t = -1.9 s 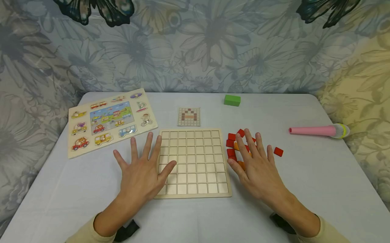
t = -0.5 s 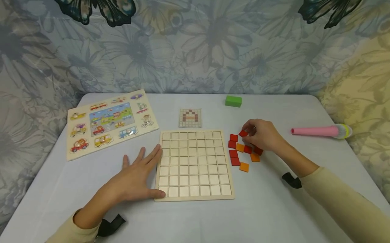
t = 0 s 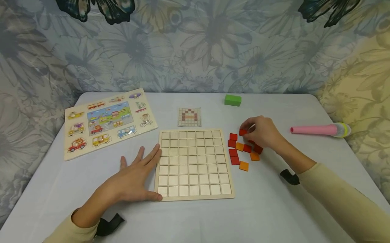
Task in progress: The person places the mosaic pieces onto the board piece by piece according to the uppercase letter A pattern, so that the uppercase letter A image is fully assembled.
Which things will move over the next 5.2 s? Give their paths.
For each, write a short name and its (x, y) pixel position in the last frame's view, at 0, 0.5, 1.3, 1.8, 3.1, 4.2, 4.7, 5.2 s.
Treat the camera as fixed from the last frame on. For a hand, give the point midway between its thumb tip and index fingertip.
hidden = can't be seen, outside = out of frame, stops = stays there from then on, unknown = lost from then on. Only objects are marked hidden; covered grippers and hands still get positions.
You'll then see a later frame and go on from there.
red square mosaic tile: (243, 132) (233, 128) (208, 133) (196, 133) (191, 135) stops
right hand: (248, 133) (239, 129) (212, 134) (202, 135) (198, 136) (231, 131) (241, 136) (241, 136)

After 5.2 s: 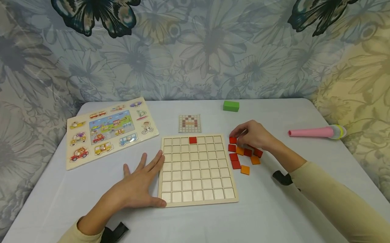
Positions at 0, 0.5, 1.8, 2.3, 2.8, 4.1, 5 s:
red square mosaic tile: (233, 140) (232, 138) (220, 138) (213, 140) (205, 144) (202, 146) (202, 147)
right hand: (240, 139) (238, 139) (226, 139) (219, 142) (213, 145) (207, 148) (216, 141)

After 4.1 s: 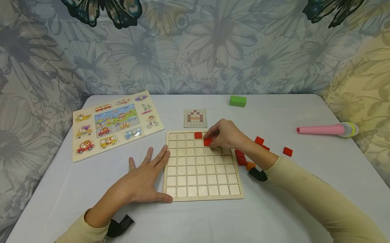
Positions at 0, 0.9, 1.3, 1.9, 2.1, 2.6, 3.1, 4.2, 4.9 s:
red square mosaic tile: (238, 145) (238, 145) (238, 145) (238, 145) (237, 144) (237, 143) (238, 142) (238, 138) (231, 136)
right hand: (213, 145) (222, 137) (233, 137) (241, 141) (241, 143) (241, 143) (241, 141) (244, 139) (236, 137)

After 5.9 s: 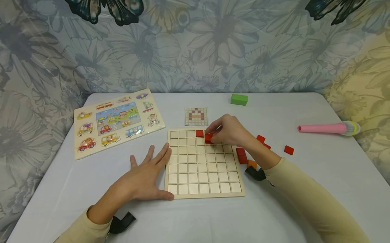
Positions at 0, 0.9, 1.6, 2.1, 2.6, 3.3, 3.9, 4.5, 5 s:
red square mosaic tile: (208, 137) (193, 140) stops
right hand: (216, 138) (198, 141) (196, 142) (196, 143) (196, 142) (217, 136) (244, 132) (262, 134) (265, 139)

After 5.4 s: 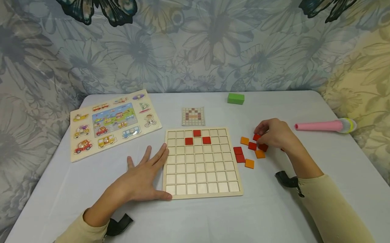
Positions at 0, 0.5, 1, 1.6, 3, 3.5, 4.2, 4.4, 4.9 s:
red square mosaic tile: (257, 137) (257, 135) (255, 133) (248, 134) (218, 145) stops
right hand: (262, 138) (262, 136) (259, 134) (252, 135) (224, 146) (223, 149) (223, 150) (222, 149) (227, 144)

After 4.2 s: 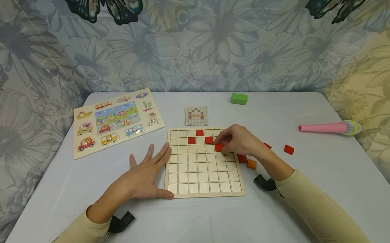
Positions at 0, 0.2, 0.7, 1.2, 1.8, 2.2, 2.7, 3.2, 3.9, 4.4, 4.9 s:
red square mosaic tile: (241, 151) (241, 151) (241, 151) (241, 151) (241, 151) (241, 151) (242, 149) (243, 147) (241, 144) (222, 140) (201, 145)
right hand: (225, 150) (225, 149) (230, 144) (243, 145) (248, 151) (249, 151) (250, 150) (248, 148) (247, 145) (229, 142) (208, 147)

